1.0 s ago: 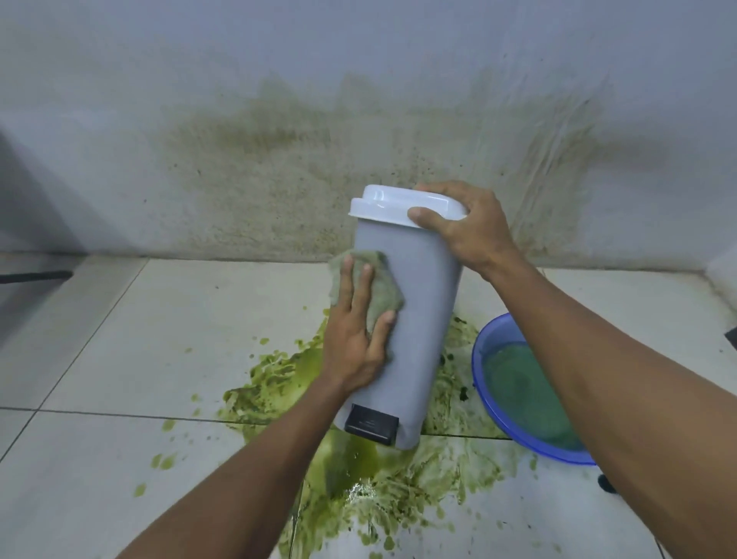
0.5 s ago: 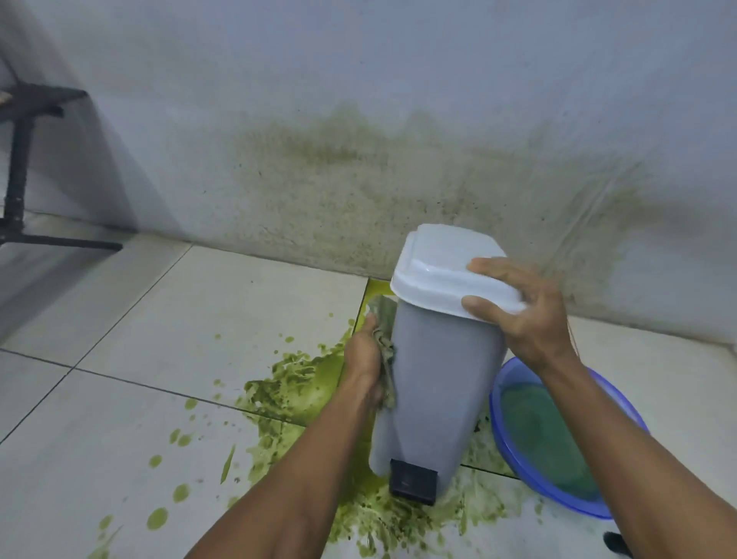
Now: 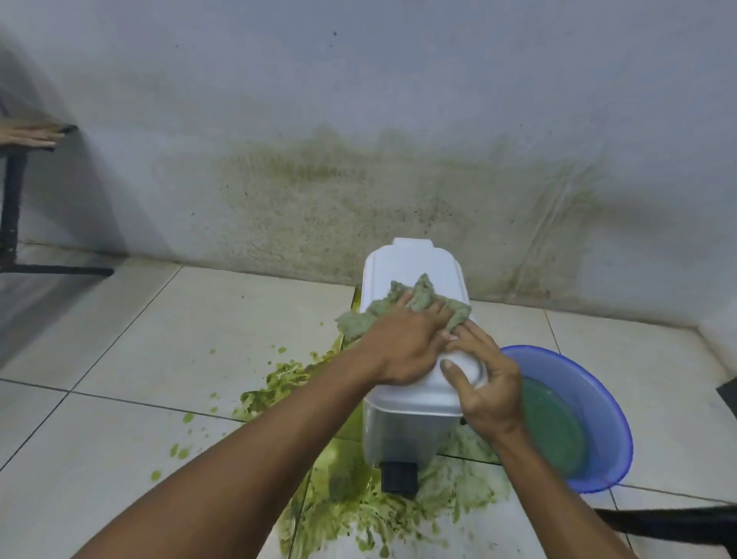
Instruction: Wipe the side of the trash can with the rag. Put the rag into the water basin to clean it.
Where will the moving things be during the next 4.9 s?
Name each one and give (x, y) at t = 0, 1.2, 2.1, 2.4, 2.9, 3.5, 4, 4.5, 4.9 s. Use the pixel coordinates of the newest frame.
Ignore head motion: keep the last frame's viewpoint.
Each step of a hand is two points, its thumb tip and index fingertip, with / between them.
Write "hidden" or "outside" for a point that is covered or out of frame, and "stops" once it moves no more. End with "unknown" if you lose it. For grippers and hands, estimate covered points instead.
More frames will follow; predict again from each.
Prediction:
gray pedal trash can with white lid: (412, 367) (418, 350) (389, 372) (387, 376) (387, 378) (387, 398) stops
green rag: (403, 308) (427, 259) (331, 305) (368, 309) (343, 311) (393, 341) (429, 335) (516, 383) (503, 355)
left hand: (447, 327)/(454, 303) (471, 285)/(471, 283) (372, 295)/(364, 272) (420, 321)/(418, 285) (394, 314)/(384, 283) (397, 379)/(443, 334) (370, 305)/(403, 293) (481, 293)/(509, 291) (488, 246)/(517, 243)
right hand: (443, 360)/(440, 348) (347, 377)/(368, 350) (452, 389)/(450, 311) (434, 386)/(463, 305) (418, 388)/(458, 313) (434, 373)/(427, 331) (483, 275)/(482, 293) (566, 308)/(571, 302) (567, 351)/(565, 338)

